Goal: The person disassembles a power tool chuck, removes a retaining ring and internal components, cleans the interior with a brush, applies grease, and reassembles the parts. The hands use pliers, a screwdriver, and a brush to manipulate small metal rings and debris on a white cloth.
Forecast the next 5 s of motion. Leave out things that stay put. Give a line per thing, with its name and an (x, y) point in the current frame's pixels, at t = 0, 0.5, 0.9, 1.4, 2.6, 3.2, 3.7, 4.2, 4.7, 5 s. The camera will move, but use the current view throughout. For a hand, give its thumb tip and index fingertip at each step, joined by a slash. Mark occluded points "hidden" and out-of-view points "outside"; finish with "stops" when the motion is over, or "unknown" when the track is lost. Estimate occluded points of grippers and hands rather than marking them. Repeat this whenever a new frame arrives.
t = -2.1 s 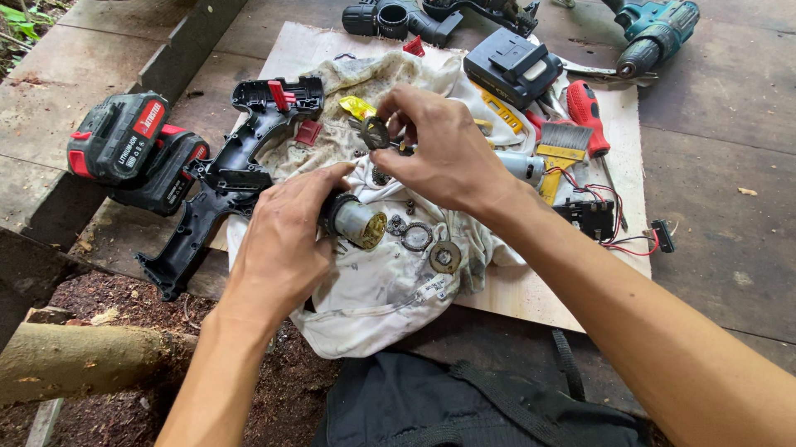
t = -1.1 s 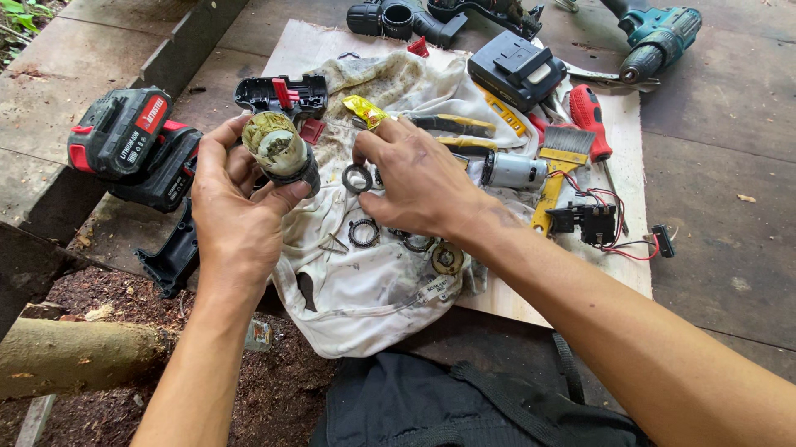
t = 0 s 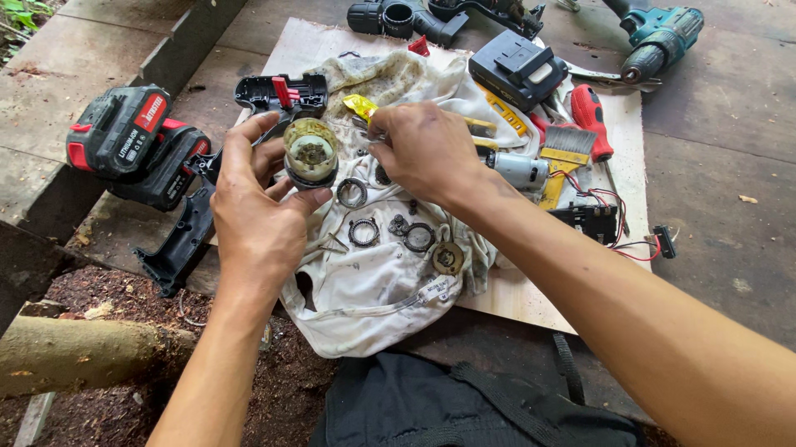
cylindrical drill gearbox and chuck assembly: (310, 154) (310, 151) (312, 150) (309, 153) (301, 152) (299, 149) (300, 159) (291, 154) stops
left hand: (328, 194)/(276, 118) (326, 192)/(274, 117) (331, 191)/(276, 116) (326, 189)/(274, 113) (322, 189)/(264, 116) (318, 186)/(260, 116) (317, 189)/(258, 115) (312, 185)/(249, 112) (318, 189)/(248, 116) (321, 191)/(249, 119)
right hand: (372, 147)/(377, 134) (358, 150)/(369, 141) (358, 118)/(346, 105) (328, 137)/(311, 121) (357, 199)/(362, 168) (354, 112)/(301, 131) (313, 138)/(270, 150) (359, 138)/(283, 139) (390, 93)/(390, 81) (425, 121)/(428, 103)

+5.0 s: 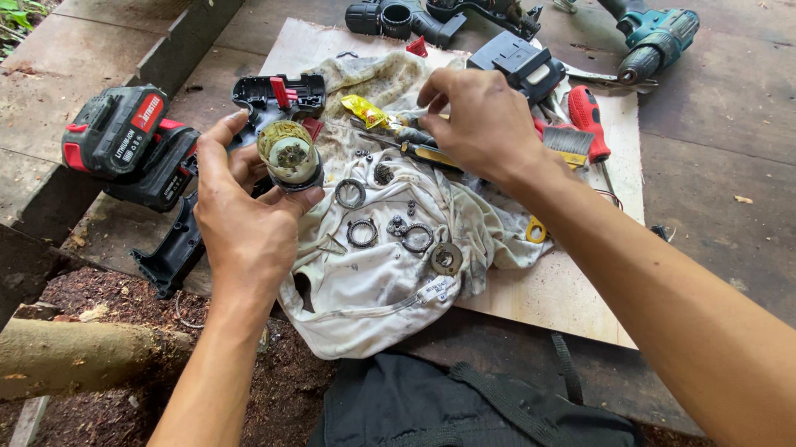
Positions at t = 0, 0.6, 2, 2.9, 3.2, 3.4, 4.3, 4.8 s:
cylindrical drill gearbox and chuck assembly: (290, 155) (294, 155) (305, 164) stops
yellow and black screwdriver: (423, 151) (403, 145) (365, 89) (349, 126) (340, 139) (347, 125) stops
left hand: (320, 192)/(248, 120) (325, 189)/(251, 115) (330, 196)/(255, 118) (327, 192)/(250, 115) (327, 191)/(251, 116) (331, 191)/(252, 115) stops
right hand: (424, 122)/(427, 104) (433, 154)/(429, 136) (335, 118)/(345, 51) (320, 158)/(342, 113) (314, 167)/(334, 119) (321, 156)/(338, 112) stops

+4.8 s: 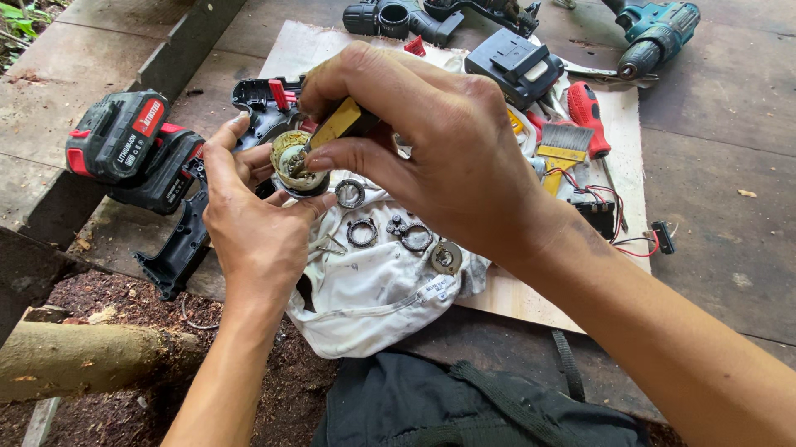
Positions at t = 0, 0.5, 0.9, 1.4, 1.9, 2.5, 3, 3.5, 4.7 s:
dark metal ring gear: (350, 192) (350, 192) (350, 192) (350, 192) (350, 192) (350, 192) (350, 192) (347, 195) (306, 146)
yellow and black screwdriver: (336, 127) (336, 133) (327, 139) (328, 137) (343, 111) (400, 133) (453, 147) stops
right hand: (308, 161)/(325, 114) (311, 165)/(330, 117) (304, 171)/(323, 123) (306, 170)/(320, 116) (325, 131)/(344, 92) (389, 142)/(404, 126) (366, 192)/(367, 163) (353, 211)/(364, 172) (314, 172)/(329, 128)

